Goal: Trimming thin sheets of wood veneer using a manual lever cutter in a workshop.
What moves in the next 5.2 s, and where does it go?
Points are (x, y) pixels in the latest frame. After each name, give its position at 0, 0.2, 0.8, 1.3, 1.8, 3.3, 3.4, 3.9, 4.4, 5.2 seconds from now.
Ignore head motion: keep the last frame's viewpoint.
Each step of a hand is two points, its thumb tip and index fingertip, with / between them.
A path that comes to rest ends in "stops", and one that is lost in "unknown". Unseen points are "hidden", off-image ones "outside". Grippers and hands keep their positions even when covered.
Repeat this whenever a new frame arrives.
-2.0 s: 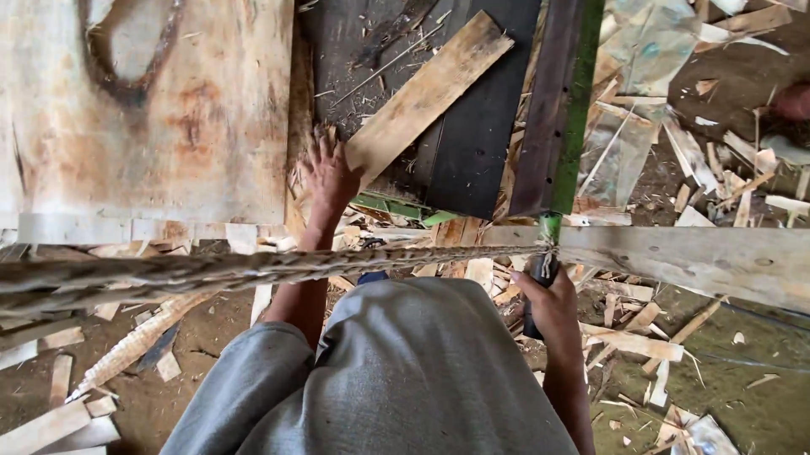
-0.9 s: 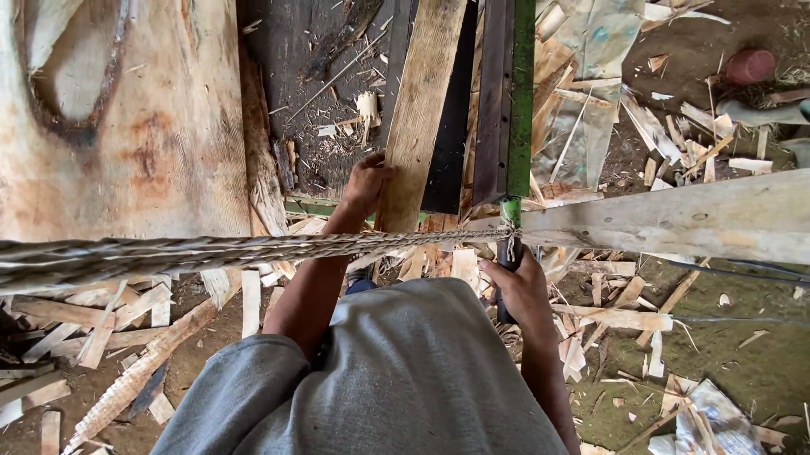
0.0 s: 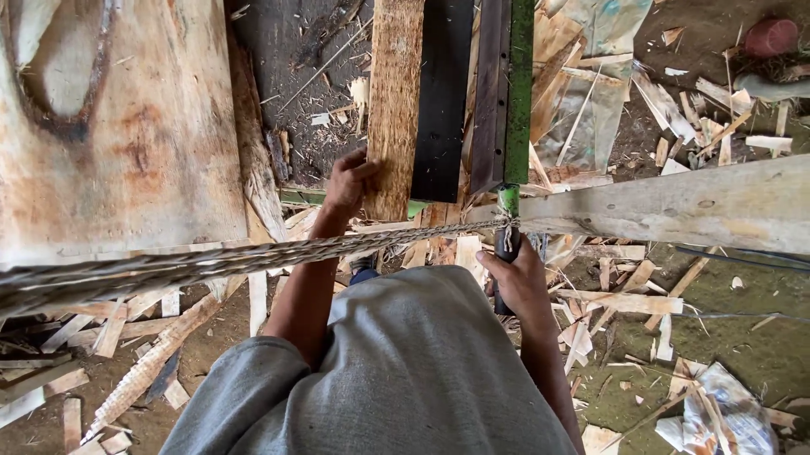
short narrow veneer strip: (396, 91) (411, 86) (445, 78) (445, 85) (437, 75) hidden hidden hidden hidden hidden
green cutter lever with blade and black handle: (504, 91) (499, 94) (490, 90) (492, 87) (480, 88) (464, 15) stops
large veneer sheet with oval hole: (108, 111) (108, 111) (108, 111) (108, 111) (108, 111) (108, 111) (108, 111) (112, 95) (66, 80) outside
left hand: (366, 153)/(375, 145) (393, 157)/(390, 143) (419, 131)/(416, 97) (426, 131)/(412, 99) (424, 136)/(411, 115) (22, 234)/outside (148, 235)/(83, 224) (119, 243)/(100, 249) (61, 234)/(62, 230) outside
right hand: (480, 253)/(495, 248) (478, 256)/(492, 250) (475, 254)/(491, 243) (481, 250)/(497, 241) (460, 258)/(472, 252) unknown

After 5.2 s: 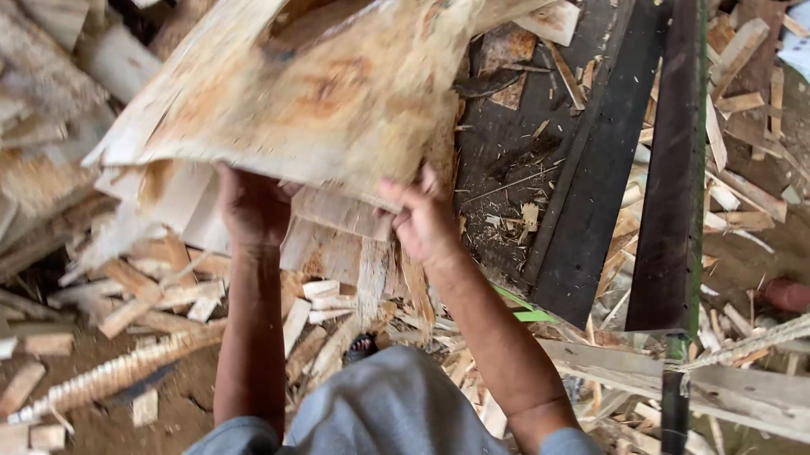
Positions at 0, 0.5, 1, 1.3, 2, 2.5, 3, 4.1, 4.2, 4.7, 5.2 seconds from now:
large veneer sheet with oval hole: (310, 70) (258, 28) (286, 24) (280, 20) (300, 79) stops
long pale veneer strip with brown knot: hidden (329, 77) (337, 43) outside (513, 148) (506, 156) (494, 135) (610, 187) (611, 181) (639, 146) (636, 130)
left hand: (219, 162)/(246, 127) (299, 97)/(265, 75) (293, 78)/(263, 63) (293, 136)/(264, 123) (447, 329)/(448, 317) (411, 312)/(403, 308) (419, 301)/(414, 288) (513, 276)/(487, 269) (511, 274)/(482, 260) (548, 304)/(548, 292) (480, 253)/(474, 249)
right hand: (386, 188)/(404, 154) outside outside (373, 14)/(366, 7) (417, 284)/(456, 246) (403, 289)/(442, 248) (418, 263)/(457, 232) (540, 343)/(557, 328) (546, 345)/(580, 318) (536, 258)/(561, 240) (588, 186)/(598, 189)

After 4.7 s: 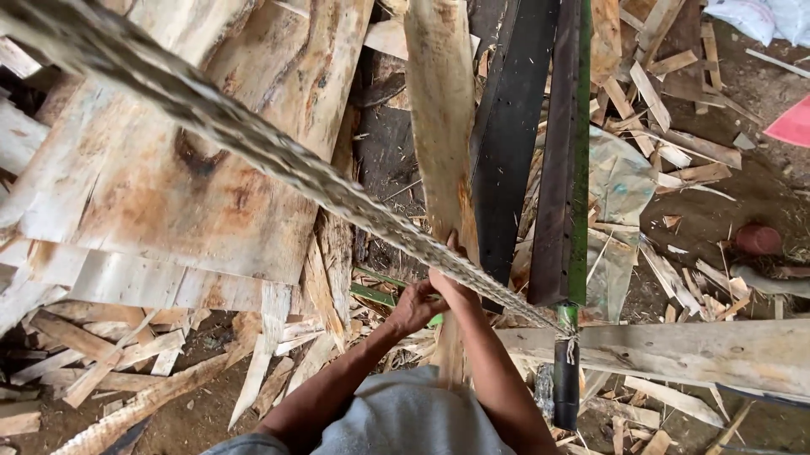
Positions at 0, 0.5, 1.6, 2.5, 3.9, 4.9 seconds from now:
green cutter lever with blade and black handle: (563, 158) (563, 158) (571, 166) (571, 171) (569, 186) (569, 183)
long pale veneer strip with brown knot: (443, 145) (458, 138) (475, 194) (483, 193) (484, 186) (485, 184)
left hand: (447, 301)/(449, 289) (392, 263)/(395, 259) (402, 279)/(405, 281) (448, 292)/(450, 293) (457, 250)/(450, 245) (486, 262)/(462, 223)
right hand: (433, 259)/(459, 236) (463, 181)/(480, 181) (600, 370)/(559, 355) (567, 380)/(572, 357) (558, 364)/(568, 353) (552, 355)/(557, 358)

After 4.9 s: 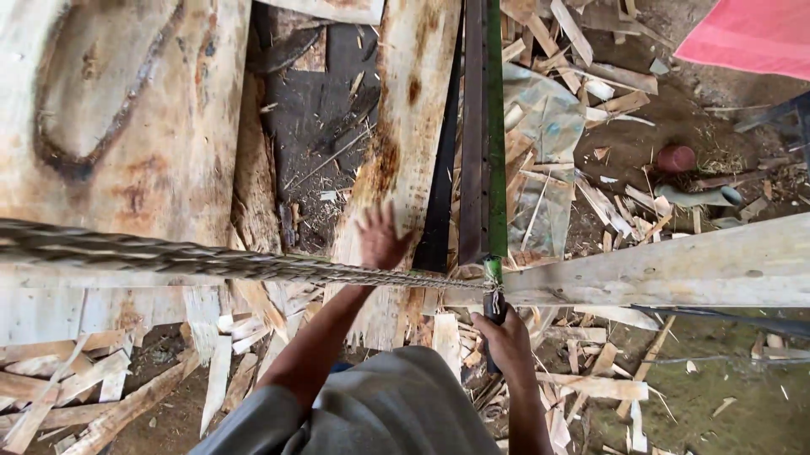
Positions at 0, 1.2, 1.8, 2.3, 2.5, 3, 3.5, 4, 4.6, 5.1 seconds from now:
green cutter lever with blade and black handle: (482, 139) (487, 135) (485, 136) (487, 142) (488, 144) (484, 144) (486, 141) (478, 142) (470, 153) (465, 155)
long pale veneer strip with brown knot: (402, 152) (381, 156) (383, 145) (383, 155) (399, 157) (422, 175) (410, 164) (415, 161) (419, 159) (421, 155)
left hand: (416, 231)/(385, 196) (388, 235)/(380, 232) (380, 213)/(375, 210) (341, 166)/(344, 178) (357, 183)/(361, 184) (401, 227)/(395, 197) (377, 217)/(376, 197) (393, 226)/(391, 195) (398, 217)/(390, 182) (412, 207)/(400, 177)
right hand: (476, 315)/(485, 315) (472, 320)/(483, 310) (471, 317)/(485, 304) (474, 318)/(485, 313) (474, 317)/(484, 310) (481, 317)/(490, 305) (484, 317)/(490, 307) (481, 315)/(489, 303) (462, 312)/(475, 298) (455, 306)/(468, 299)

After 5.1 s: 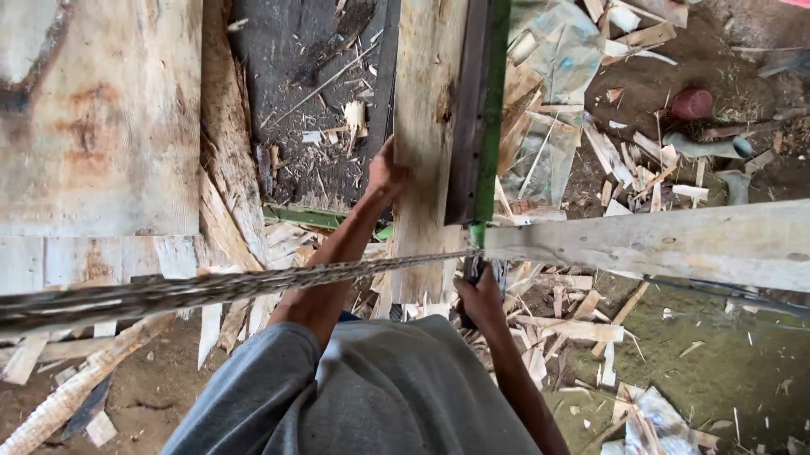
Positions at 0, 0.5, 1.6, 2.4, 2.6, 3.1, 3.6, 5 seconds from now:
green cutter lever with blade and black handle: (480, 111) (484, 105) (501, 100) stops
long pale veneer strip with brown knot: (428, 107) (427, 102) (407, 120) (413, 108) (409, 104) (363, 129) (349, 172) (311, 155)
small brown veneer sliver: hidden hidden (415, 288) (474, 386) (478, 361) hidden hidden hidden
left hand: (415, 167)/(403, 132) (408, 149)/(391, 118) (385, 170)/(386, 171) (378, 193)/(384, 182) (384, 167)/(376, 161) (337, 195)/(334, 186) (289, 236)/(287, 226) (188, 280)/(190, 254)
right hand: (455, 279)/(469, 271) (463, 286)/(475, 275) (433, 257)/(423, 262) (452, 332)/(460, 336) (455, 346)/(469, 348) (440, 319)/(449, 312) (399, 200)/(430, 171) (311, 208)/(320, 183)

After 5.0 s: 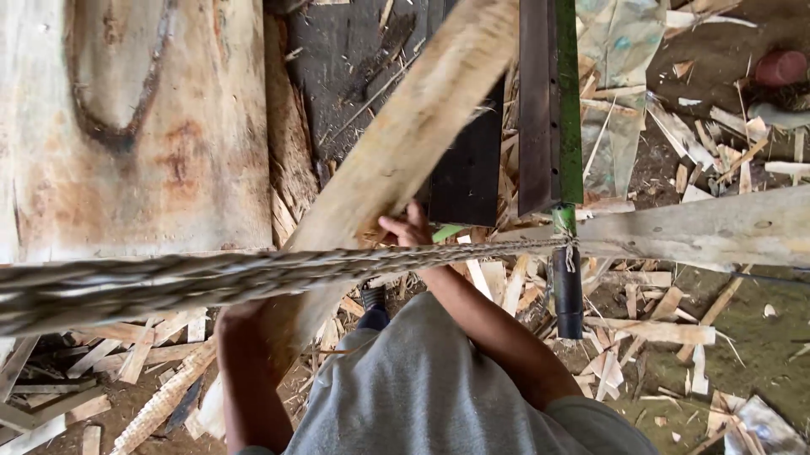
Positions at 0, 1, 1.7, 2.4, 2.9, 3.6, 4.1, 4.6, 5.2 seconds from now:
green cutter lever with blade and black handle: (549, 91) (549, 91) (549, 91) (549, 91) (577, 119) (563, 128) (568, 127) (593, 121) (562, 112)
long pale veneer strip with brown knot: (380, 171) (298, 128) (423, 127) (329, 95) (307, 152) (335, 141) (336, 141) (326, 150) (296, 147)
left hand: (283, 294)/(281, 270) (237, 198)/(239, 187) (393, 109)/(388, 118) (371, 134)/(364, 126) (392, 163)/(390, 166) (409, 158)/(411, 159) (412, 155)/(402, 163) (407, 165)/(401, 175) (410, 175)/(407, 174)
right hand: (382, 220)/(387, 197) (371, 180)/(385, 160) (489, 268)/(492, 251) (552, 223)/(551, 210) (563, 268)/(575, 248) (549, 272)/(560, 265) (548, 272)/(559, 269) (583, 282)/(596, 266) (551, 281)/(555, 282)

